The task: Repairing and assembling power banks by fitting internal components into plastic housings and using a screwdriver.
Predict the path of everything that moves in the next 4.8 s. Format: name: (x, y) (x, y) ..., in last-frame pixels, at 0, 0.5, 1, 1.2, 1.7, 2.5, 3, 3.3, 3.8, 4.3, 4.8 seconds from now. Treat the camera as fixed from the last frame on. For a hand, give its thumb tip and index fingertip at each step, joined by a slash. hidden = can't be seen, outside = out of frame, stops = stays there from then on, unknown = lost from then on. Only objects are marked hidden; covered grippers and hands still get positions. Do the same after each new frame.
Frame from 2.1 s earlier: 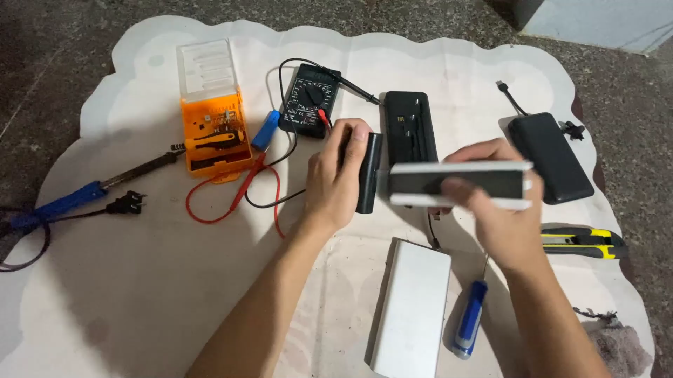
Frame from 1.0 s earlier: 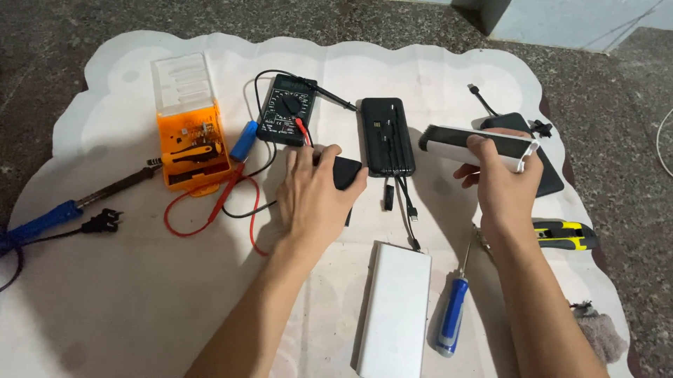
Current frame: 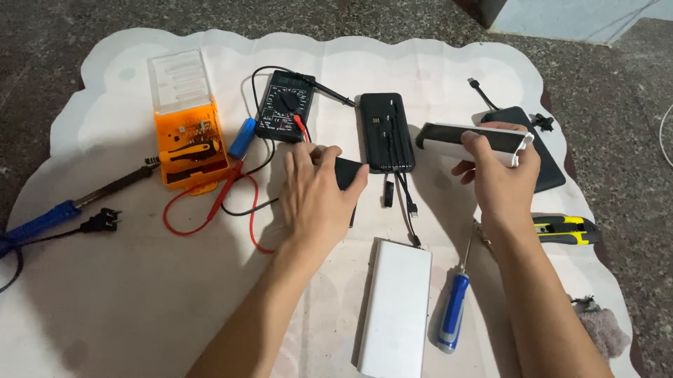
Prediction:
small black power bank housing: (341, 187) (350, 197) stops
white cleaning brush tool: (474, 144) (473, 143) (476, 142) (452, 155) (437, 162) (459, 150) (448, 158) (464, 149) stops
small black plastic piece: (388, 193) (389, 193) (366, 151) (365, 148) (366, 158) (357, 152) (353, 152) (371, 157) (394, 171) (394, 168) (395, 165)
left hand: (364, 171)/(336, 158) (392, 207)/(384, 194) (355, 159)/(363, 165) (357, 161)/(360, 157) (364, 166)/(364, 158) (346, 161)/(350, 153) (343, 158)/(345, 150) (362, 162)/(364, 157) (384, 170)/(388, 166) (383, 168)/(382, 164) (375, 154)/(394, 157)
right hand: (469, 136)/(479, 127) (469, 137)/(480, 127) (478, 140)/(480, 128) (446, 156)/(451, 137) (430, 162)/(438, 142) (455, 177)/(453, 132) (466, 173)/(439, 147) (438, 156)/(431, 137) (404, 173)/(396, 171) (407, 167)/(398, 163) (417, 162)/(404, 165)

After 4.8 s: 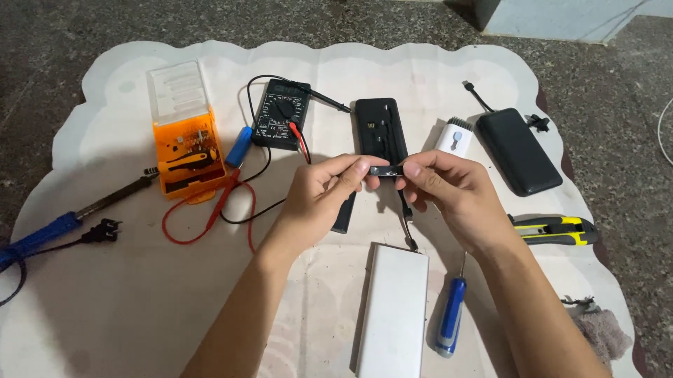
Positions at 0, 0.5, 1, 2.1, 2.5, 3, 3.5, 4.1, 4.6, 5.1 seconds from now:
white cleaning brush tool: (450, 148) (450, 148) (450, 148) (450, 148) (450, 148) (450, 148) (423, 145) (401, 173) (400, 181) (400, 186)
small black plastic piece: (386, 170) (390, 172) (382, 173) (388, 177) (478, 133) hidden hidden (484, 164) stops
left hand: (365, 161)/(385, 163) (378, 180)/(383, 164) (371, 164)/(372, 170) (381, 178)/(370, 176) (353, 170)/(350, 151) (351, 170)/(348, 153) (372, 168)/(356, 141) (360, 157)/(352, 126) (368, 175)/(360, 138) (373, 185)/(368, 151)
right hand: (408, 166)/(396, 170) (410, 164)/(397, 173) (399, 172)/(388, 177) (397, 185)/(393, 183) (492, 135)/(483, 145) (462, 144)/(479, 159) (412, 178)/(442, 140) (389, 213)/(392, 158) (391, 220)/(384, 163) (393, 223)/(383, 168)

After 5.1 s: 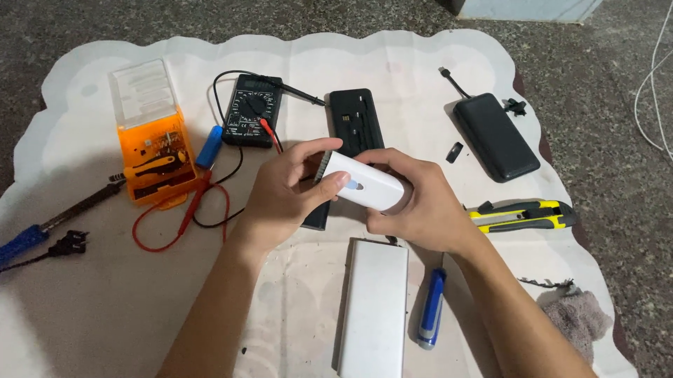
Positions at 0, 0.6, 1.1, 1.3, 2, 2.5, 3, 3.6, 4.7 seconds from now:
left hand: (344, 180)/(338, 145) (349, 184)/(342, 159) (346, 167)/(339, 148) (338, 158)/(337, 143) (345, 163)/(345, 148) (340, 158)/(341, 147) (341, 156)/(340, 151) (341, 153)/(333, 156) (334, 150)/(338, 150)
right hand: (367, 218)/(354, 162) (367, 220)/(351, 164) (364, 217)/(354, 162) (350, 193)/(352, 160) (348, 190)/(353, 200) (351, 191)/(350, 194) (354, 189)/(350, 182) (352, 185)/(346, 176) (350, 174)/(333, 177)

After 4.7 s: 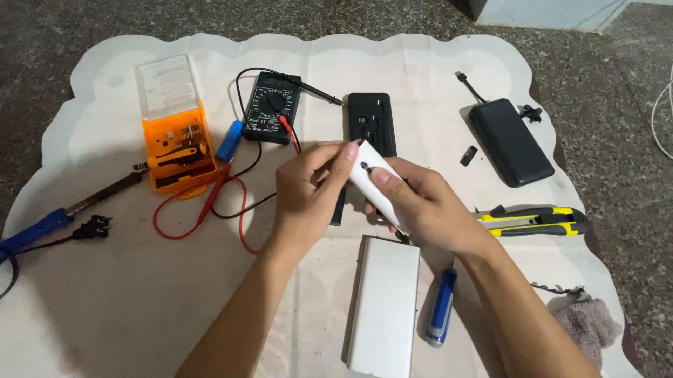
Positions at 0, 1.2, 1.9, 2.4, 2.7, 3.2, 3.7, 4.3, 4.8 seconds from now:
white cleaning brush tool: (379, 185) (379, 173) (379, 170) (377, 181) (380, 182) (341, 232) (344, 232) (405, 170) (449, 133)
left hand: (354, 147)/(356, 148) (346, 154)/(355, 130) (356, 162)/(365, 117) (381, 186)/(371, 124) (378, 194)/(368, 117) (311, 167)/(371, 122) (288, 153)/(376, 123) (280, 134)/(356, 124) (357, 179)/(362, 156)
right hand: (369, 171)/(350, 174) (369, 173)/(364, 144) (389, 165)/(380, 134) (381, 183)/(371, 148) (385, 189)/(372, 151) (354, 239)/(326, 218) (335, 232)/(325, 218) (400, 172)/(401, 143) (445, 148)/(464, 123)

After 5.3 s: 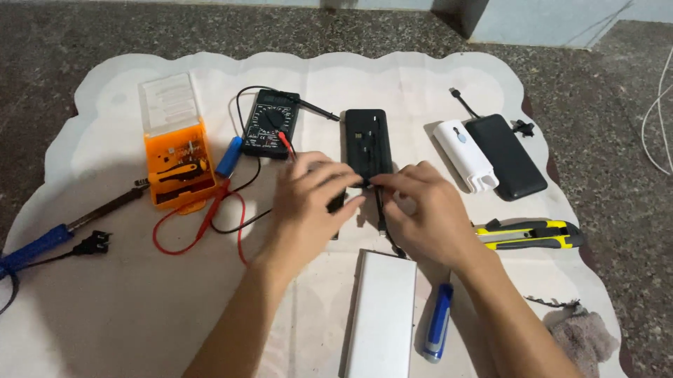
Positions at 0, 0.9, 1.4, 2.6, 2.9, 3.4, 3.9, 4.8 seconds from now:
black power bank with built-in cables: (368, 146) (368, 146) (359, 150) (350, 144) (356, 151) (397, 179) (386, 201) (385, 204)
left hand: (362, 198)/(359, 180) (357, 205)/(368, 181) (377, 209)/(376, 202) (326, 154)/(325, 149) (363, 165)/(350, 155) (379, 186)/(403, 174) (382, 189)/(394, 180) (391, 199)/(380, 191)
right hand: (386, 198)/(374, 182) (401, 194)/(377, 186) (356, 167)/(386, 145) (502, 128)/(447, 136) (476, 125)/(437, 117) (453, 142)/(446, 126) (421, 166)/(406, 162) (400, 186)/(408, 129)

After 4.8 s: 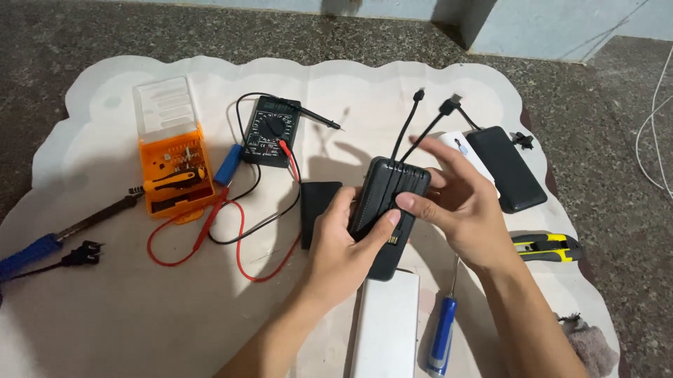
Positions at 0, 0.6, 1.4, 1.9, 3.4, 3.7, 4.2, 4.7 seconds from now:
black power bank with built-in cables: (388, 218) (391, 225) (394, 220) (398, 222) (405, 229) (411, 229) stops
left hand: (394, 214)/(382, 204) (416, 219)/(404, 207) (394, 214)/(391, 205) (406, 224)/(404, 205) (403, 222)/(409, 196) (403, 240)/(413, 197) (403, 248)/(408, 200) (403, 251)/(410, 201)
right hand: (403, 201)/(412, 143) (411, 179)/(409, 157) (394, 196)/(405, 155) (396, 196)/(406, 156) (397, 195)/(410, 152) (405, 192)/(421, 143) (408, 198)/(418, 148) (411, 196)/(418, 149)

